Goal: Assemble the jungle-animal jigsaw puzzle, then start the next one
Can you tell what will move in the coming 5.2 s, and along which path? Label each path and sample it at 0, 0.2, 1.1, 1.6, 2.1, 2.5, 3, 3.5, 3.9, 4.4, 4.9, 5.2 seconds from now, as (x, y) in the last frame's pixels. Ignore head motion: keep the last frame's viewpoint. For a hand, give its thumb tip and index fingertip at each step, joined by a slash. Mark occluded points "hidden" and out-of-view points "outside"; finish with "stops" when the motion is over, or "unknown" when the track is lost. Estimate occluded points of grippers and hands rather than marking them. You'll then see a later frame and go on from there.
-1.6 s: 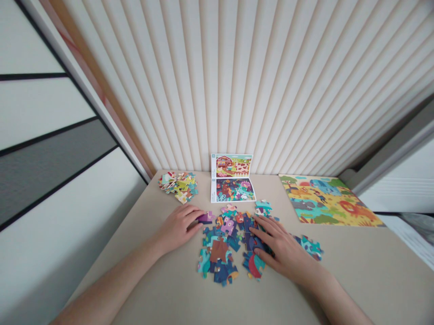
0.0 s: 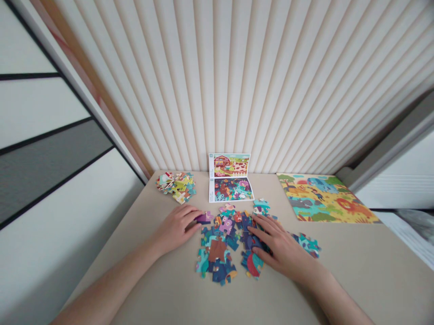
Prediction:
brown puzzle piece: (218, 250) (218, 250) (218, 250) (218, 250) (218, 250) (219, 251) (226, 255) (226, 255) (227, 261) (233, 267) stops
left hand: (200, 224)/(204, 215) (200, 223)/(204, 215) (201, 224)/(205, 213) (200, 221)/(208, 216) (198, 214)/(201, 207) (199, 215)/(201, 216) (197, 211)/(204, 210) (200, 222)/(205, 219) stops
right hand: (256, 249)/(247, 230) (256, 249)/(247, 230) (256, 248)/(247, 231) (253, 246)/(245, 232) (235, 274)/(225, 251) (232, 279)/(223, 258) (241, 261)/(235, 255) (236, 239)/(227, 231) (224, 244)/(215, 235) (230, 224)/(226, 216) (228, 217)/(227, 204) (227, 217)/(220, 202)

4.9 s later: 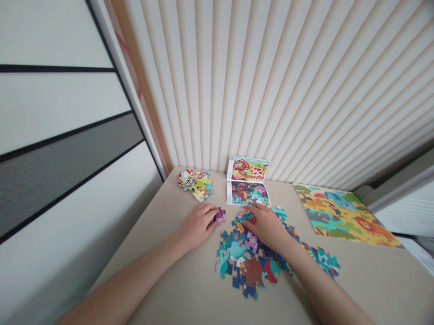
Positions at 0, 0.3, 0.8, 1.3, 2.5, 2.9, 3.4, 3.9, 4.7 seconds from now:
teal and peach puzzle piece: (244, 215) (240, 214) (229, 214) (230, 217) (230, 215) (230, 215) (230, 215) (229, 216) (276, 225)
right hand: (245, 221)/(244, 208) (244, 221)/(238, 204) (236, 220)/(228, 206) (238, 217)/(226, 211) (234, 221)/(225, 210) (236, 218)/(226, 208) (237, 219)/(226, 209) (235, 222)/(226, 212) (279, 233)/(275, 224)

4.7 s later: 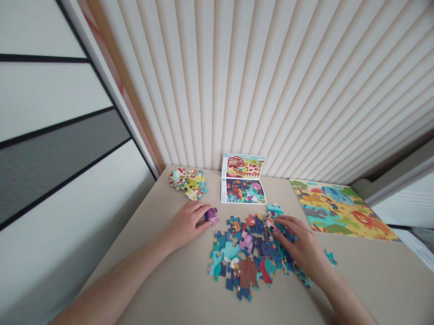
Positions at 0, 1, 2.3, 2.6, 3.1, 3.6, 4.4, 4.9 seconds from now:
purple and pink puzzle piece: (212, 216) (217, 226) (223, 237) (223, 238) (223, 238) (224, 237) (222, 237) (219, 235)
navy puzzle piece with red animal face: (252, 220) (252, 220) (254, 221) (256, 221) (254, 224) (253, 225) (233, 237) (228, 232)
left hand: (211, 221)/(213, 208) (218, 234)/(223, 223) (217, 233)/(223, 230) (217, 231)/(223, 230) (220, 232)/(225, 233) (221, 237)/(227, 233) (227, 247)/(233, 226) (224, 241)/(232, 224)
right hand: (275, 231)/(271, 222) (281, 243)/(271, 237) (263, 235)/(258, 224) (259, 230)/(258, 218) (260, 233)/(252, 213) (256, 234)/(250, 211) (243, 246)/(237, 213) (234, 246)/(230, 225)

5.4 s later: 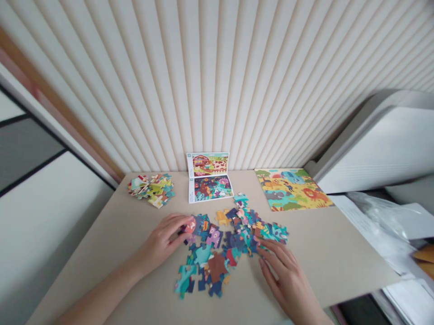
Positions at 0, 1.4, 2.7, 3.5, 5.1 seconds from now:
navy puzzle piece with red animal face: (192, 224) hidden (218, 215) stops
dark purple puzzle piece with red patch: hidden (218, 240) hidden (214, 248) (178, 231)
brown puzzle piece: (217, 266) (217, 266) (217, 266) (217, 266) (222, 274)
left hand: (188, 233)/(193, 221) (217, 251)/(218, 231) (192, 254)/(203, 232) (211, 262)/(213, 235) unknown
right hand: (266, 264)/(255, 251) (256, 253)/(249, 240) (230, 247)/(225, 240) (220, 257)/(215, 237) (230, 290)/(229, 283)

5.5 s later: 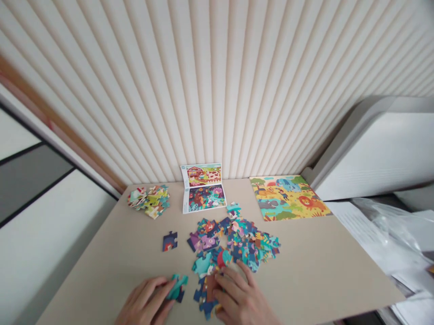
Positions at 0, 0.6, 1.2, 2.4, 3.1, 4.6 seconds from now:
navy puzzle piece with red animal face: (209, 227) (209, 227) (209, 227) (209, 227) (209, 227) (174, 267)
turquoise puzzle piece: (181, 283) (189, 273) (189, 276) (189, 276) (189, 276) hidden
right hand: (215, 304)/(215, 294) (256, 246)/(254, 229) (261, 249)/(261, 231) (258, 251)/(260, 235) (219, 234)/(217, 223) (182, 274)/(178, 259)

